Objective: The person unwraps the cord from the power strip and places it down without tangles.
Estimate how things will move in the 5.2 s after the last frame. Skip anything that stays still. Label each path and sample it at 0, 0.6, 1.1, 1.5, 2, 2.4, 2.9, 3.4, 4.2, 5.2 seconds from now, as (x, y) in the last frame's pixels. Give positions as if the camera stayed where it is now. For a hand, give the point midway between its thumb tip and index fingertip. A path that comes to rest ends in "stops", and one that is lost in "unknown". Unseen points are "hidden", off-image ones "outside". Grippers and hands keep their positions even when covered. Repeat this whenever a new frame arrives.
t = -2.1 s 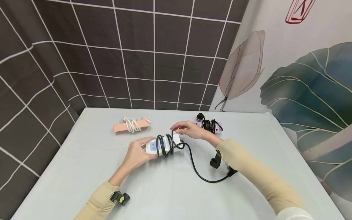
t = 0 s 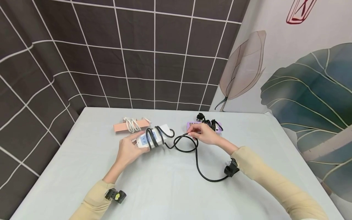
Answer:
white power strip with black cord: (155, 137) (155, 137) (157, 139) (159, 139) (159, 139) (159, 139) (159, 138) (160, 138) stops
left hand: (148, 141) (149, 141) (151, 143) (152, 143) (152, 143) (152, 143) (153, 142) (153, 143) stops
right hand: (190, 136) (198, 132) (204, 142) (203, 146) (198, 146) (188, 148) (180, 155) (184, 148) (180, 145) (177, 138)

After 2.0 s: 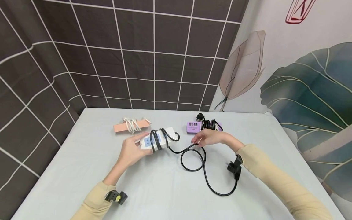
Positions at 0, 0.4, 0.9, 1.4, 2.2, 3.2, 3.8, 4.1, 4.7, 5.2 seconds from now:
right hand: (198, 146) (187, 148) (179, 155) (183, 148) (180, 146) (177, 138) (180, 134) (182, 134) (188, 133) (196, 135)

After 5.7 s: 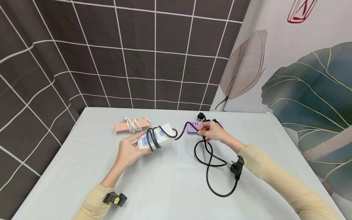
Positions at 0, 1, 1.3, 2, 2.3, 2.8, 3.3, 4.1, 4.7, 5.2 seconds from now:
white power strip with black cord: (156, 137) (162, 141) (163, 144) (167, 150) (166, 150) (164, 149) (162, 148) (157, 146) (155, 144) (154, 142)
left hand: (149, 142) (156, 145) (156, 147) (160, 153) (159, 153) (157, 151) (155, 150) (150, 148) (148, 147) (148, 145)
right hand: (201, 133) (201, 128) (200, 128) (197, 127) (196, 127) (195, 128) (194, 128) (200, 133) (209, 139) (205, 144)

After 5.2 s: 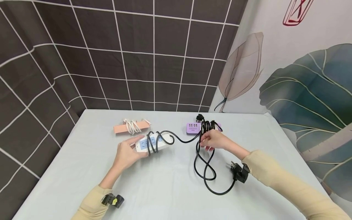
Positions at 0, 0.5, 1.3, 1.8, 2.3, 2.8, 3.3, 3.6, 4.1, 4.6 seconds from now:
white power strip with black cord: (153, 143) (154, 143) (157, 144) (158, 145) (158, 145) (156, 144) (155, 142) (154, 142) (155, 143) (159, 148)
right hand: (204, 145) (205, 139) (183, 130) (178, 135) (178, 136) (180, 138) (182, 142) (185, 144) (191, 144) (193, 141)

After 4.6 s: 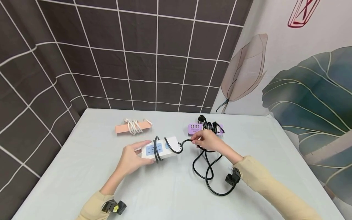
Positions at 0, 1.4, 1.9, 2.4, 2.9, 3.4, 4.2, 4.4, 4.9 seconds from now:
white power strip with black cord: (161, 149) (165, 156) (166, 156) (165, 156) (164, 157) (163, 157) (161, 154) (160, 152) (158, 147)
left hand: (153, 152) (156, 157) (157, 157) (157, 158) (157, 158) (157, 159) (155, 155) (153, 154) (152, 151)
right hand: (195, 142) (193, 133) (195, 129) (196, 127) (198, 126) (203, 130) (209, 140) (211, 143) (214, 151)

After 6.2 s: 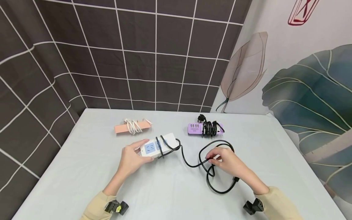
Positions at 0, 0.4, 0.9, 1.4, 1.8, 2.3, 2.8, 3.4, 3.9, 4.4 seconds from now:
white power strip with black cord: (158, 145) (159, 145) (160, 146) (162, 147) (162, 148) (159, 143) (159, 144) (159, 145) (161, 150) (166, 157)
left hand: (152, 150) (152, 150) (154, 150) (155, 151) (155, 151) (152, 148) (152, 149) (151, 150) (154, 153) (158, 160)
right hand: (210, 162) (206, 161) (191, 154) (179, 156) (178, 158) (182, 159) (186, 160) (189, 156) (191, 151) (194, 146)

